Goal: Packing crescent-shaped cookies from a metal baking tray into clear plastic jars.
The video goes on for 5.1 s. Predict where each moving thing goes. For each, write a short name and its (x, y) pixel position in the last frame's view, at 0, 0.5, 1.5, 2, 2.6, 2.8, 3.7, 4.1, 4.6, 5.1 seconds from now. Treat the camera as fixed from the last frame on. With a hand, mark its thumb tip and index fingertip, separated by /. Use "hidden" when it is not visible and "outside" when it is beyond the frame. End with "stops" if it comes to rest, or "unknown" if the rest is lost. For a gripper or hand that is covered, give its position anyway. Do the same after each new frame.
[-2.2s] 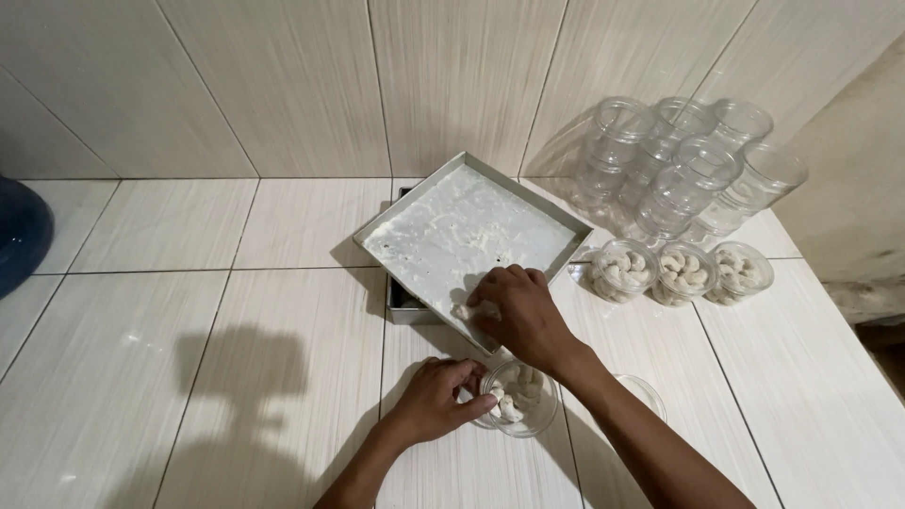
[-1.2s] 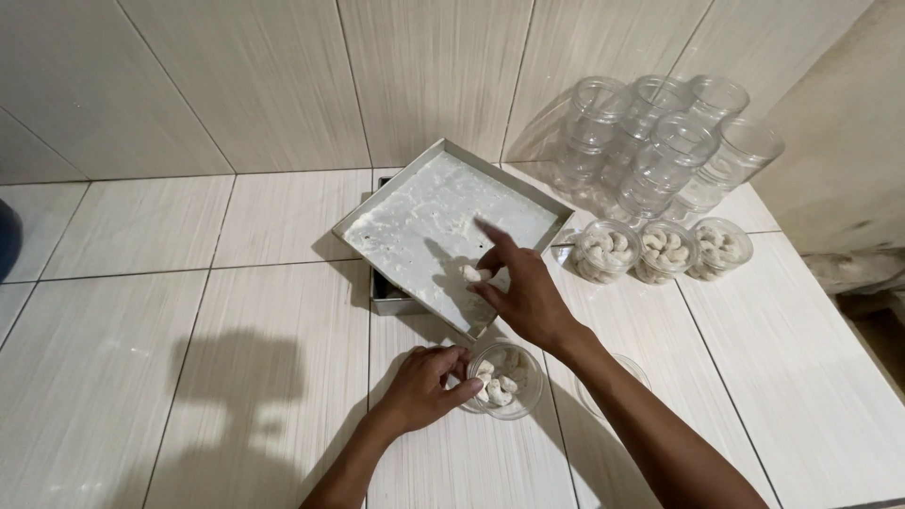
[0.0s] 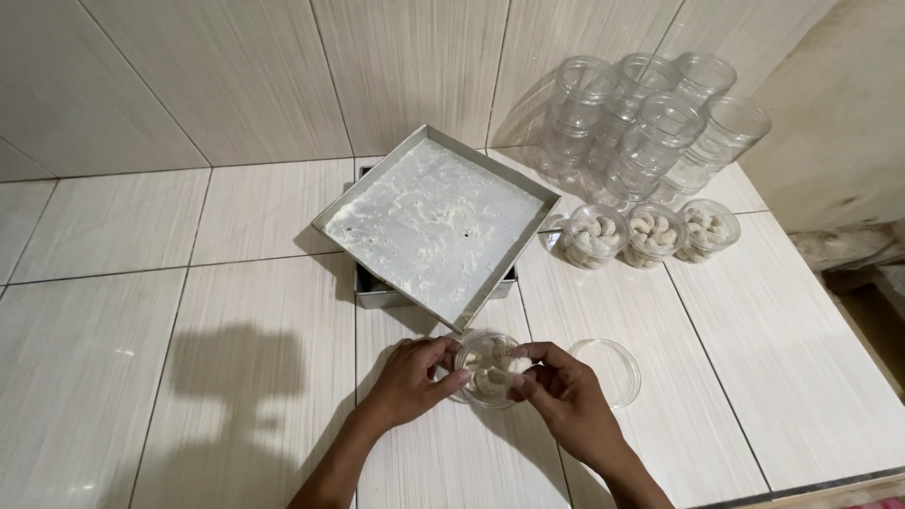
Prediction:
right hand: (515, 378)/(507, 359) (506, 383)/(516, 368) (480, 351)/(489, 354) (493, 353)/(487, 364) (493, 365)/(485, 364) (495, 363)/(487, 369) (506, 359)/(502, 347) (490, 358)/(479, 351) (489, 358)/(483, 348) (491, 356)/(486, 346)

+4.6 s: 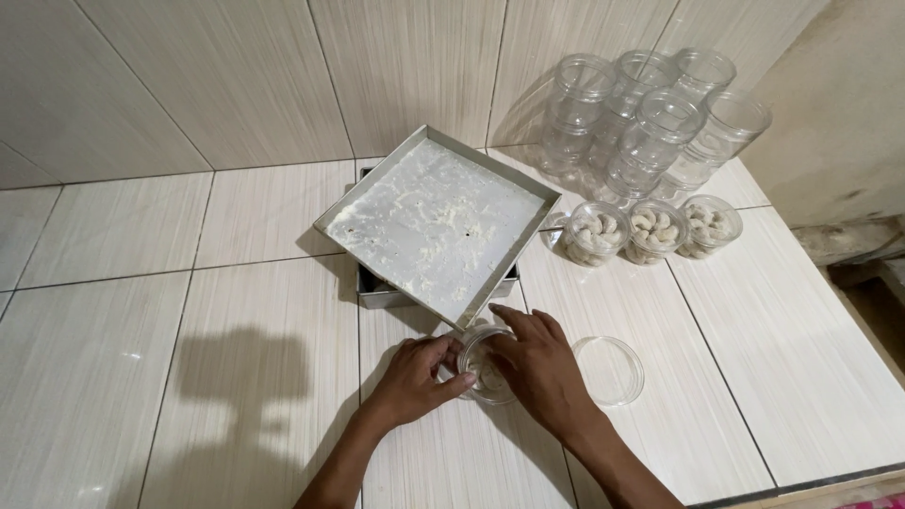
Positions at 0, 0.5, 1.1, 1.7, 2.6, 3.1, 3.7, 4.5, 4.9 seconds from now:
left hand: (474, 377)/(467, 369) (475, 378)/(465, 367) (475, 376)/(467, 368) (475, 375)/(468, 368) (474, 375)/(466, 369) (475, 375)/(465, 369) (474, 370)/(473, 365) (487, 406)/(475, 339) (484, 406)/(475, 344)
right hand: (492, 355)/(487, 345) (494, 353)/(489, 343) (502, 354)/(497, 337) (508, 370)/(506, 336) (511, 395)/(514, 377) (503, 399)/(505, 380) (491, 422)/(518, 318) (482, 411)/(510, 316) (483, 414)/(514, 316)

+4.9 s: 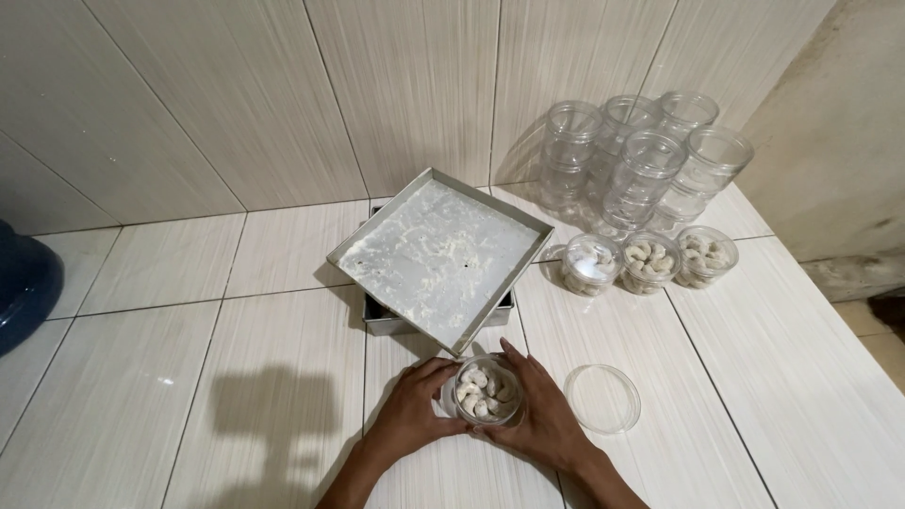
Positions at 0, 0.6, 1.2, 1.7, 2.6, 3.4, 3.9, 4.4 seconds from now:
shallow square metal baking tray: (441, 257) (441, 257) (435, 256) (438, 249) (785, 257) outside (904, 317) (868, 308)
lidded clear plastic jar of cookies: (703, 256) (703, 256) (703, 256) (703, 256) (703, 256) (703, 256) (708, 253) (685, 262)
lidded clear plastic jar of cookies: (646, 263) (646, 263) (646, 263) (646, 263) (646, 263) (646, 263) (637, 253) (615, 259)
left hand: (475, 429)/(468, 368) (408, 405)/(400, 370) (346, 418)/(336, 393) (346, 416)/(337, 391) (342, 406)/(334, 385) (663, 307)/(674, 273) (721, 281)/(715, 227) (702, 283)/(699, 232)
right hand: (472, 435)/(503, 340) (525, 351)/(546, 293) (514, 261)/(519, 267) (524, 258)/(527, 267) outside outside outside outside

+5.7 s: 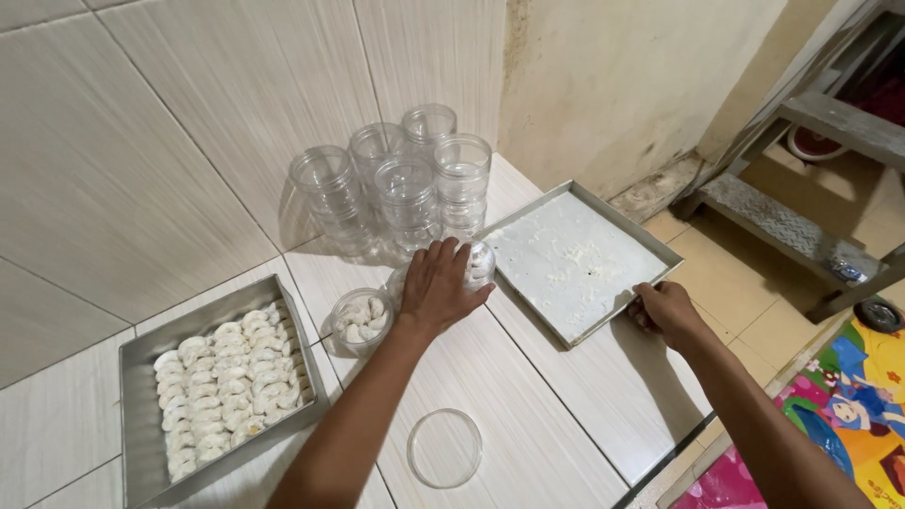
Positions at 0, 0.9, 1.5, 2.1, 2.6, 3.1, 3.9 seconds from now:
shallow square metal baking tray: (577, 262) (580, 260) (559, 269) stops
open clear plastic jar of cookies: outside outside outside outside (315, 508) outside outside
lidded clear plastic jar of cookies: (362, 320) (366, 322) (340, 340) stops
left hand: (490, 286)/(467, 248) (386, 352)/(350, 291) outside outside outside outside outside
right hand: (635, 288)/(636, 300) (634, 286)/(644, 300) (607, 289)/(618, 254) (356, 442)/(341, 440) (331, 472)/(323, 464) (315, 485)/(307, 463) (308, 501)/(299, 473)

